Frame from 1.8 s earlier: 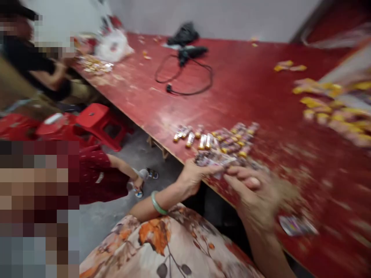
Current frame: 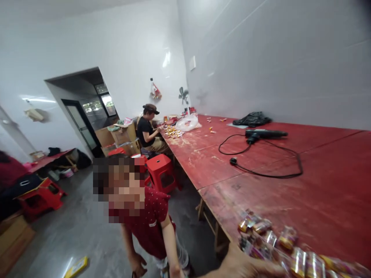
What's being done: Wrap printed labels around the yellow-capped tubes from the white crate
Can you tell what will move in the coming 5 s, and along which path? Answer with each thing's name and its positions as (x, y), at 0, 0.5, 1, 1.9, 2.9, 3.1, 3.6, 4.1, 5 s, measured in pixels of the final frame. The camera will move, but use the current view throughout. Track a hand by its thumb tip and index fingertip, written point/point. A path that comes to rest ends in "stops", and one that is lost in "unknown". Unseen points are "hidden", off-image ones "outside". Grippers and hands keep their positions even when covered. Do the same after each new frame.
stack of printed label sleeves: (261, 249) outside outside outside outside outside outside outside outside
left hand: (290, 271)/(277, 245) outside outside outside outside outside outside outside outside

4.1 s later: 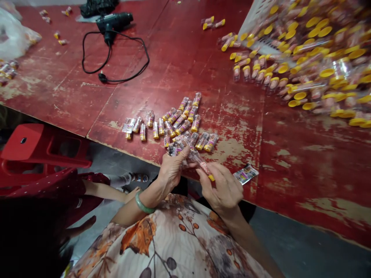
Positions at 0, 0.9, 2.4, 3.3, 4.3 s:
stack of printed label sleeves: (177, 149) (169, 172) (121, 174) (139, 153) (139, 140)
yellow-capped tube: (203, 165) (194, 187) (134, 169) hidden hidden
left hand: (192, 147)/(189, 149) (181, 171)/(179, 166) (137, 173)/(140, 172) (150, 158)/(146, 160) (150, 137)/(153, 141)
right hand: (201, 170)/(207, 165) (191, 190)/(196, 186) (168, 183)/(164, 179) (163, 213)/(153, 208) (229, 79)/(219, 89)

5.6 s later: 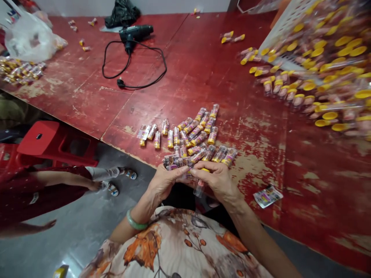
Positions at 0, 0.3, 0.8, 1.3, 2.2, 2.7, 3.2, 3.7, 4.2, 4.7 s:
stack of printed label sleeves: (176, 163) (178, 166) (176, 165) (171, 165) (177, 170) (181, 172) (181, 171) (167, 151) (141, 132) (187, 157)
yellow-capped tube: (201, 184) (202, 187) (213, 180) (209, 196) (206, 189) (196, 175) (195, 173) (181, 151) (154, 129) hidden
left hand: (189, 168)/(188, 161) (192, 171)/(190, 165) (190, 168)/(185, 158) (185, 164)/(181, 159) (192, 167)/(188, 162) (196, 175)/(193, 170) (197, 174)/(192, 170) (182, 149)/(178, 148) (151, 126)/(153, 130) (205, 160)/(198, 149)
right hand: (190, 170)/(192, 176) (192, 173)/(194, 180) (210, 177)/(209, 172) (208, 199)/(211, 192) (202, 192)/(206, 189) (204, 188)/(199, 179) (203, 185)/(196, 179) (208, 161)/(202, 153) unknown

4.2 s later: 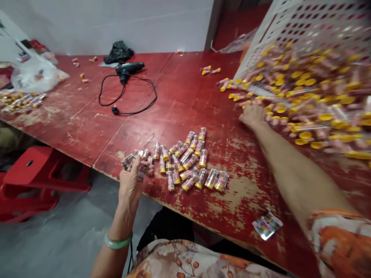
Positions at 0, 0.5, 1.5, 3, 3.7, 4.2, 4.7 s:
stack of printed label sleeves: (132, 163) (177, 189) (182, 195) (187, 204) (179, 184) (153, 156) (189, 183)
yellow-capped tube: hidden (235, 207) (231, 240) (205, 211) (196, 185) (165, 157) hidden
left hand: (142, 157)/(144, 159) (194, 193)/(189, 179) (196, 200)/(190, 185) (209, 219)/(203, 204) (199, 191)/(194, 184) (163, 154)/(160, 158) (201, 185)/(197, 180)

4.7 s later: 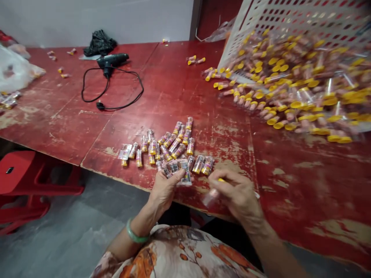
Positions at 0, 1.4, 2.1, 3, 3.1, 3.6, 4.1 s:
stack of printed label sleeves: (176, 169) (162, 176) (166, 180) (174, 180) (176, 183) (186, 190) (181, 186)
yellow-capped tube: hidden (219, 199) (212, 220) (203, 201) (197, 202) (203, 192) (195, 184)
left hand: (186, 169)/(184, 165) (180, 180)/(174, 165) (182, 179)/(179, 173) (193, 188)/(185, 177) (196, 189)/(189, 180) (208, 205)/(200, 190) (199, 195)/(195, 186)

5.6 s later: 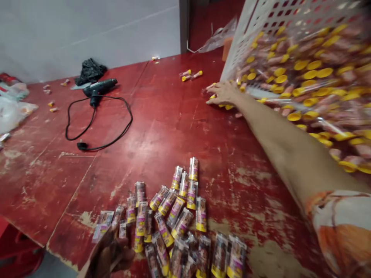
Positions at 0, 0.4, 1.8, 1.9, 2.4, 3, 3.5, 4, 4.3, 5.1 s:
right hand: (205, 92)/(211, 97) (247, 138)/(243, 124) outside unknown

